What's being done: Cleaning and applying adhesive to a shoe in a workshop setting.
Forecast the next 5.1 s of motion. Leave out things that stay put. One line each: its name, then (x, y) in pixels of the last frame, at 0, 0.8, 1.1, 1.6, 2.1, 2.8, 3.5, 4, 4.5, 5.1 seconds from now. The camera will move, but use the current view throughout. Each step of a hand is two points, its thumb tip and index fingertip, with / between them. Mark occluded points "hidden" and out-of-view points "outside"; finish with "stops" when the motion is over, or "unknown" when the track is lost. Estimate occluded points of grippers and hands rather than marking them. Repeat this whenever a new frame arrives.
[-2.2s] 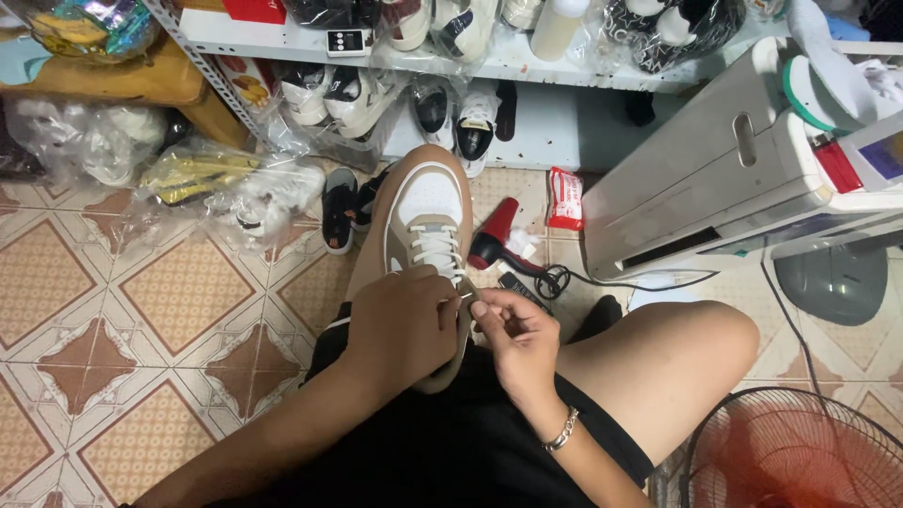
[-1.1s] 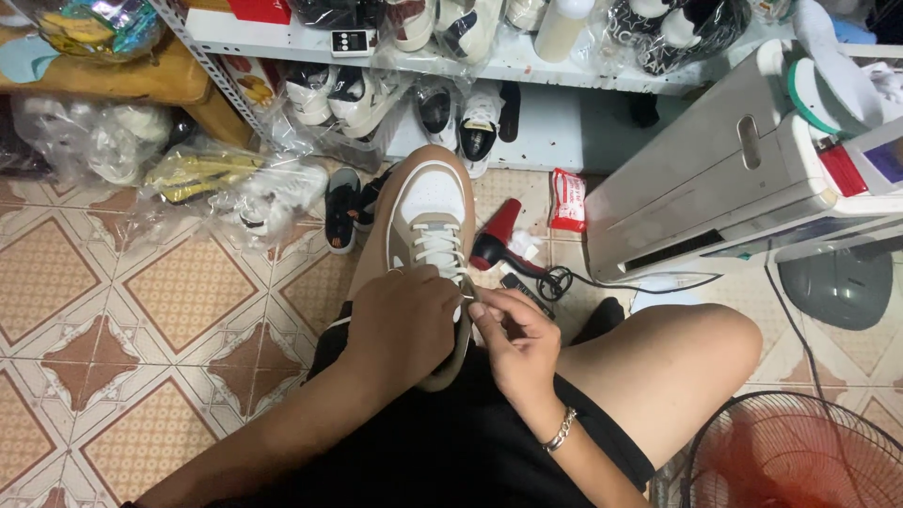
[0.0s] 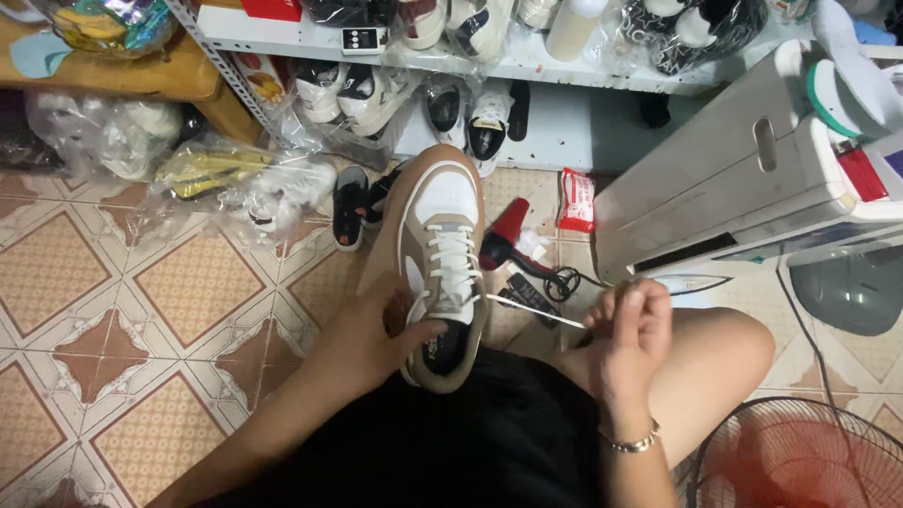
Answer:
white and beige sneaker: (444, 268) (451, 262) (451, 262) (451, 262) (451, 262) (451, 262) (451, 262) (451, 262) (449, 275) (690, 258)
white cotton wad: (533, 244) (533, 244) (533, 244) (533, 244) (533, 244) (533, 244) (533, 244) (533, 244) (533, 244) (575, 205)
left hand: (438, 326)/(410, 293) (489, 421)/(471, 431) (491, 373)/(492, 381) (414, 280)/(417, 273) (450, 289)/(465, 290) (463, 299)/(460, 276) (450, 309)/(458, 299) (437, 302)/(437, 290) (410, 204)/(407, 153) (585, 117)/(590, 115)
right hand: (630, 292)/(624, 294) (558, 386)/(546, 282) (461, 376)/(465, 367) (521, 281)/(546, 237) (507, 346)/(506, 347) (483, 294)/(499, 260) (467, 317)/(471, 302) (477, 326)/(468, 316) (503, 337)/(486, 303) (586, 201)/(579, 194)

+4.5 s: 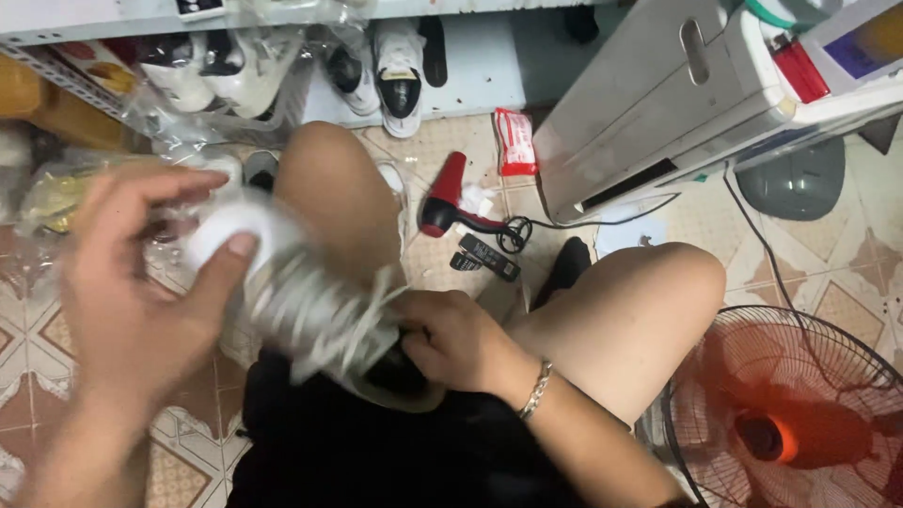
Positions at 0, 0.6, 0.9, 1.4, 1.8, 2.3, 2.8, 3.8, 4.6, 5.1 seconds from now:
white and beige sneaker: (310, 303) (543, 232) (543, 232) (543, 232) (543, 232) (543, 232) (543, 232) (543, 232) (543, 232) (532, 206)
white plastic bottle with purple label: (854, 45) (854, 45) (854, 45) (854, 45) (854, 45) (854, 45) outside outside outside outside
white cotton wad: (478, 199) (497, 183) (501, 180) (504, 142) (445, 148) (506, 174) stops
small white cotton piece: hidden hidden hidden (543, 127) (613, 116) (635, 103) (654, 100) (611, 75) (631, 74) (626, 107)
left hand: (252, 242)/(228, 194) (454, 105)/(460, 101) (526, 105)/(525, 105) (543, 110)/(519, 86) (488, 139)/(463, 140) (708, 40)/outside outside (629, 22)/(646, 1) (650, 18)/(665, 7) outside
right hand: (412, 342)/(389, 313) (496, 181)/(489, 176) (504, 200)/(493, 189) (538, 135)/(539, 125) (603, 124)/(609, 102) (639, 117)/(644, 111) (647, 112)/(658, 107) (614, 91)/(631, 69) (631, 89)/(647, 68) (620, 103)/(625, 94)

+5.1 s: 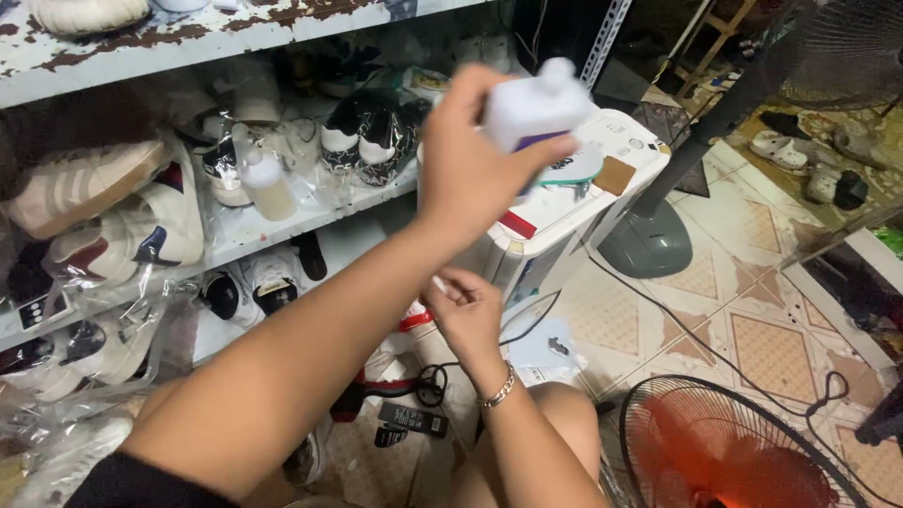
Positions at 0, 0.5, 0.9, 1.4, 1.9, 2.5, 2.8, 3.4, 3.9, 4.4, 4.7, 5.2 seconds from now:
white plastic bottle with purple label: (533, 124) (555, 150) (586, 164) (586, 164) hidden hidden hidden hidden hidden hidden hidden hidden
small white cotton piece: (439, 285) (446, 271) (452, 259) (495, 395) (441, 457) (423, 448) (420, 447) (407, 460) (385, 477) (385, 466) (387, 465) (364, 495)
left hand: (569, 148)/(517, 98) (556, 189)/(534, 94) outside/(389, 506) (357, 442)/(358, 449) (398, 451)/(383, 455) (394, 429)/(389, 432) (397, 425)/(391, 428) stops
right hand: (431, 285)/(434, 272) (431, 296)/(432, 293) (454, 261)/(451, 245) (492, 407)/(502, 383) (443, 467)/(450, 448) (418, 457)/(416, 451) (416, 462)/(413, 462) (407, 466)/(405, 466) (391, 475)/(389, 475) (384, 484)/(380, 481) (386, 480)/(383, 477) (378, 482)/(378, 482)

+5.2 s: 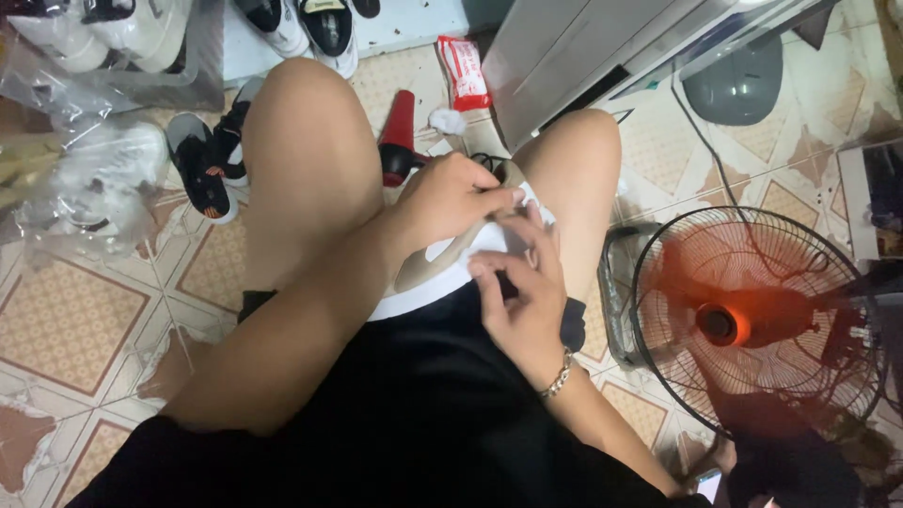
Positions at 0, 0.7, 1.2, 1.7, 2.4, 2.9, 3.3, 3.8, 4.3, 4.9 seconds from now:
white and beige sneaker: (444, 265) (447, 265) (446, 263) (442, 249) (517, 240) (523, 245) (526, 247) (548, 243) (575, 250) (597, 244)
small white cotton piece: (474, 262) (501, 241) (504, 239) (527, 238) (561, 251) (528, 298) (563, 256) (546, 308) (600, 285) (599, 314)
left hand: (518, 198)/(498, 204) (516, 200)/(498, 205) (519, 203)/(498, 209) (386, 336)/(395, 238) (507, 326)/(494, 250) (510, 329)/(499, 251) (514, 327)/(499, 250) (540, 332)/(539, 261) (580, 316)/(578, 221) (603, 320)/(597, 224)
right hand: (492, 253)/(494, 253) (507, 242)/(508, 240) (500, 248)/(502, 246) (527, 241)/(530, 235) (561, 263)/(558, 258) (547, 282)/(546, 277) (562, 273)/(559, 268) (569, 295)/(570, 288) (589, 306)/(593, 302) (597, 320)/(603, 313)

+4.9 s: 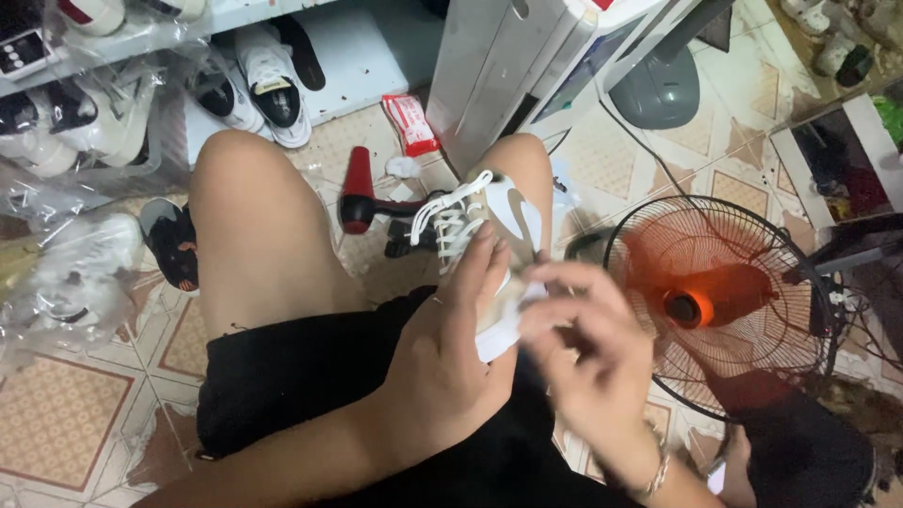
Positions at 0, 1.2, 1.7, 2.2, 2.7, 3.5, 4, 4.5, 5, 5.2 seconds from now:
white and beige sneaker: (491, 247) (489, 242) (486, 249) (487, 242) (525, 250) (551, 235) (574, 230) (562, 218) (496, 267) (406, 291)
small white cotton piece: (523, 310) (499, 356) (528, 306) (537, 291) (588, 293) (564, 331) (651, 287) (601, 301) (648, 277) (518, 309)
left hand: (519, 313)/(476, 229) (519, 321)/(490, 245) (515, 305)/(484, 236) (516, 309)/(493, 235) (584, 307)/(553, 207) (638, 312)/(628, 164) (662, 296)/(648, 154) (660, 274)/(635, 155) (580, 328)/(626, 204) (507, 318)/(516, 262)
right hand: (523, 316)/(527, 309) (523, 337)/(523, 328) (524, 320)/(525, 314) (534, 312)/(537, 306) (589, 304)/(594, 294) (605, 312)/(603, 308) (651, 289)/(649, 292) (650, 288)/(652, 290) (657, 276)/(655, 273) (542, 295)/(540, 289)

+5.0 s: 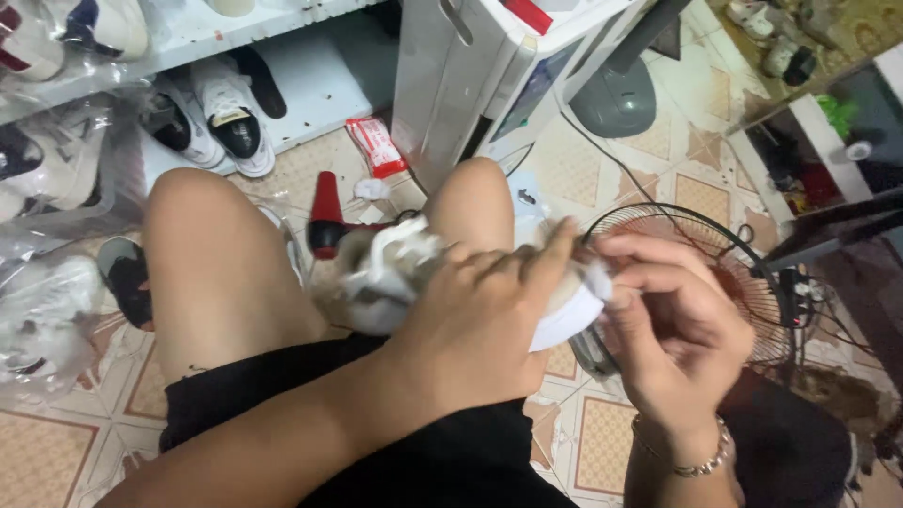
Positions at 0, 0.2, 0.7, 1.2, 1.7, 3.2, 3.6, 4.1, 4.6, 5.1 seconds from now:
white and beige sneaker: (451, 282) (369, 311) (353, 315) (356, 309) (346, 314) (358, 304) (351, 303) (384, 310) stops
small white cotton piece: (600, 282) (478, 322) (472, 268) (474, 277) (442, 293) (472, 263) (454, 288) (468, 277) (490, 264) (463, 293)
left hand: (539, 336)/(572, 213) (472, 330)/(478, 274) (441, 310)/(446, 278) (449, 301)/(456, 276) (444, 302)/(447, 277) (449, 302)/(453, 259) (452, 302)/(455, 253) (348, 365)/(303, 295) (361, 368)/(325, 308) (356, 371)/(327, 314)
right hand: (607, 281)/(606, 278) (501, 306)/(499, 300) (475, 276)/(473, 276) (480, 271)/(481, 271) (467, 286)/(465, 285) (478, 273)/(477, 268) (465, 286)/(464, 284) (477, 277)/(479, 269) (488, 273)/(485, 268) (476, 289)/(477, 283)

